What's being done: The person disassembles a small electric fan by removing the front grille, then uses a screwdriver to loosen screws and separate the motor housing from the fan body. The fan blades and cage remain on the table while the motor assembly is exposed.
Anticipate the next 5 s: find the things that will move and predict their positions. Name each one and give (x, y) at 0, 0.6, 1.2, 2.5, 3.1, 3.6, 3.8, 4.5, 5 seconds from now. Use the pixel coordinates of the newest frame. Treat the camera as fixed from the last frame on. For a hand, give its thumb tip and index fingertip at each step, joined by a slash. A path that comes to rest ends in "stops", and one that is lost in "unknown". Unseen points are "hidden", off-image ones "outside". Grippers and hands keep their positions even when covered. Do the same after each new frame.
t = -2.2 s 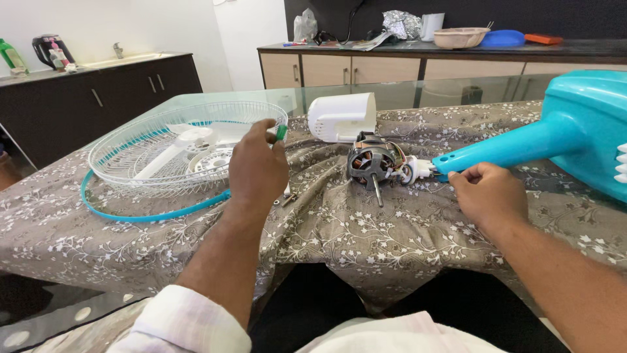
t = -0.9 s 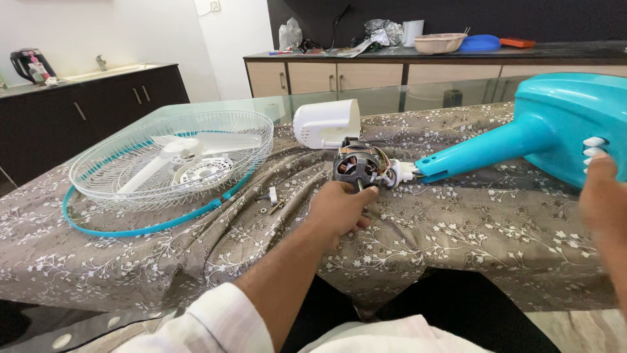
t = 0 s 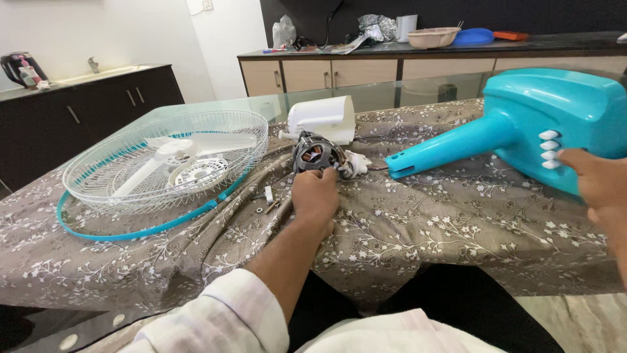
teal fan base with neck: (534, 126) (513, 100) (447, 134) (394, 145) (395, 144) (393, 142) (393, 143) (398, 140) (400, 143)
green screwdriver: hidden (609, 105) (484, 145) (412, 154) (394, 188) (393, 188) (390, 183) (386, 186) (374, 229)
left hand: (334, 170)/(336, 188) (328, 163)/(337, 178) (336, 168)/(339, 185) (322, 151)/(346, 173) (322, 149)/(345, 175) (350, 161)/(352, 170) (342, 154)/(354, 171) (358, 212)/(358, 184) (359, 208)/(359, 186)
right hand: (556, 154)/(572, 141) (521, 131)/(587, 115) (438, 166)/(474, 155) (403, 152)/(387, 173) (407, 169)/(373, 184) (392, 176)/(395, 184) (392, 179)/(392, 179) (385, 185)/(375, 180) (366, 216)/(362, 228)

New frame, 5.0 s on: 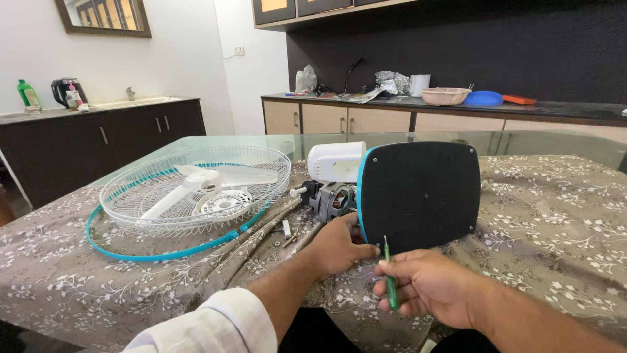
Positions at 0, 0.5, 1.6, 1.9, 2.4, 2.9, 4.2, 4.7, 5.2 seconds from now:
green screwdriver: (390, 277) (390, 282) (407, 263) (401, 257) (402, 258) (409, 270) (405, 283) (416, 266) (411, 262)
right hand: (383, 263)/(378, 274) (388, 264)/(374, 282) (398, 248)/(397, 258) (400, 271)/(396, 256) (403, 266)/(411, 260) (398, 261)/(396, 272) (397, 271)/(397, 279) (406, 258)/(411, 268) (404, 261)/(405, 265)

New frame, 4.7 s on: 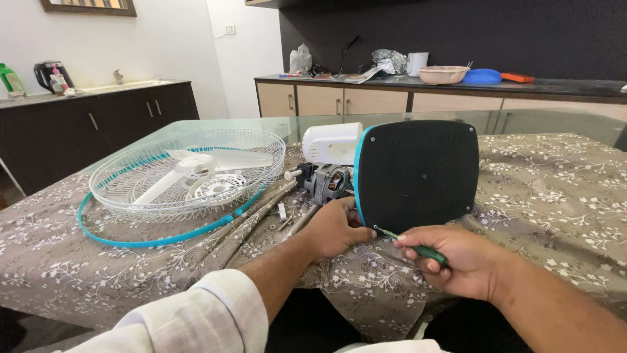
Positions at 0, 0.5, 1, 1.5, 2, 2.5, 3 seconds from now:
green screwdriver: (413, 246) (408, 242) (405, 238) (407, 236) (406, 235) (407, 232) (416, 233)
right hand: (403, 238)/(409, 248) (402, 241)/(403, 246) (403, 249)/(406, 236) (400, 240)/(398, 230) (397, 234)/(402, 228) (405, 237)/(407, 221) (405, 237)/(412, 229)

